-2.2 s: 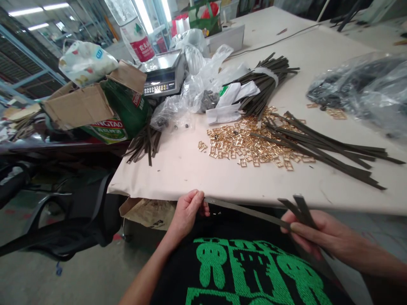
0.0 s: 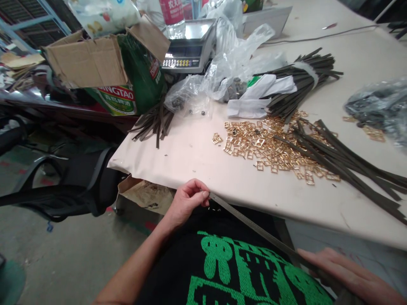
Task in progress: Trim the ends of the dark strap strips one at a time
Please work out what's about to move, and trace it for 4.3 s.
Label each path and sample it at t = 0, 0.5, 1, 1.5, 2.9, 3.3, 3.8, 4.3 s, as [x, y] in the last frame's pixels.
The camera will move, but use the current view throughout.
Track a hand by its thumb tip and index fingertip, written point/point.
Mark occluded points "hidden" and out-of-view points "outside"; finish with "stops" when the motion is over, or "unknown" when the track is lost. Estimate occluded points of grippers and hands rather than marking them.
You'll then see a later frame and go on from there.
dark strap strip: [261, 232] [256, 217] [266, 207] [319, 182] [257, 214] [249, 211] [254, 214] [286, 211]
left hand: [209, 192]/[207, 193] [213, 176]/[211, 175] [241, 159]/[238, 157] [278, 140]/[276, 140] [238, 184]/[248, 195] [233, 189]/[238, 209] [234, 192]/[237, 212] [257, 213]/[260, 204]

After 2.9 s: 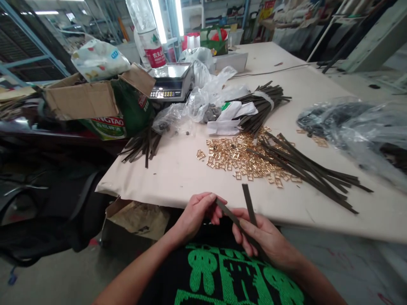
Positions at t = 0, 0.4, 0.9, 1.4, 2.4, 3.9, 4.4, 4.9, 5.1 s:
dark strap strip: [234, 219] [228, 217] [233, 220] [254, 211] [285, 272] [239, 238] [240, 237] [241, 236] [244, 236]
left hand: [216, 193]/[226, 202] [213, 199]/[219, 217] [215, 201]/[220, 220] [231, 217]/[235, 209] [242, 241]/[249, 247] [228, 217]/[223, 235] [228, 216]/[224, 231] [228, 215]/[223, 229] [227, 213]/[222, 227]
right hand: [235, 219]/[223, 217] [231, 220]/[223, 219] [239, 223]/[231, 224] [256, 219]/[250, 220] unknown

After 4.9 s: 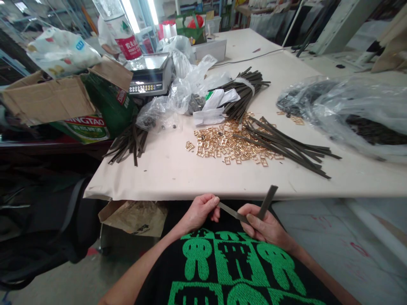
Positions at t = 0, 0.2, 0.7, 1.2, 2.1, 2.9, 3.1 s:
left hand: [221, 196]/[218, 210] [220, 196]/[217, 209] [196, 202]/[194, 213] [233, 219]/[233, 219] [239, 218]/[236, 236] [238, 214]/[231, 210] [237, 213]/[230, 211]
right hand: [245, 215]/[236, 218] [250, 215]/[241, 220] [263, 222]/[254, 226] [238, 213]/[231, 215] [243, 207]/[236, 202] [243, 205]/[233, 205] [239, 207]/[232, 208]

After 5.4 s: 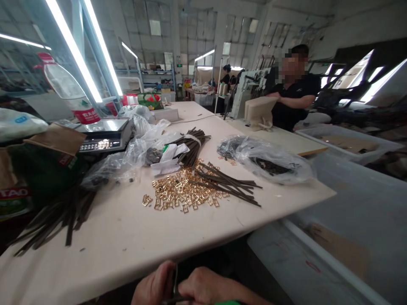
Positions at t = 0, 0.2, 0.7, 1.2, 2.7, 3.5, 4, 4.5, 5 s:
dark strap strip: [175, 284] [183, 267] [180, 273] [176, 273] [190, 282] [233, 188] hidden hidden hidden
dark strap strip: hidden hidden hidden hidden hidden hidden [197, 233] [172, 261] [171, 260]
left hand: [170, 272]/[173, 266] [168, 271]/[168, 285] [169, 252]/[181, 258] [166, 256]/[178, 260] [160, 265]/[156, 275] [169, 260]/[171, 269] [165, 247]/[169, 242] [157, 254]/[156, 258] [160, 256]/[159, 262]
right hand: outside [181, 288]/outside [178, 282]/[191, 304] [176, 285]/outside [206, 289]/[217, 304] [242, 190]/[242, 194] [198, 223]/[194, 219] [172, 265]/[165, 271] [179, 265]/[173, 260]

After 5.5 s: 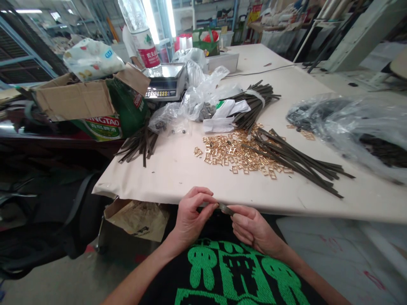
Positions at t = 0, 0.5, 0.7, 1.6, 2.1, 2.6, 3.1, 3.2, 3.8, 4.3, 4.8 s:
dark strap strip: [226, 209] [226, 212] [224, 214] [221, 214] [222, 210] [231, 205] [200, 208] [197, 208] [196, 205] [217, 197] [271, 173]
left hand: [216, 203]/[217, 206] [224, 213]/[223, 212] [222, 211]/[222, 218] [207, 197]/[211, 206] [208, 203]/[208, 207] [206, 209]/[202, 210] [179, 190]/[177, 193] [175, 191]/[174, 193] [175, 197]/[175, 193] [216, 195]/[218, 198] unknown
right hand: [233, 215]/[223, 211] [230, 218]/[220, 213] [231, 220]/[220, 217] [232, 217]/[220, 215] [235, 214]/[227, 207] [256, 203]/[246, 200] [211, 215]/[211, 229] [207, 215]/[207, 228] [208, 211]/[207, 222] [223, 202]/[214, 200] [272, 176]/[262, 176]

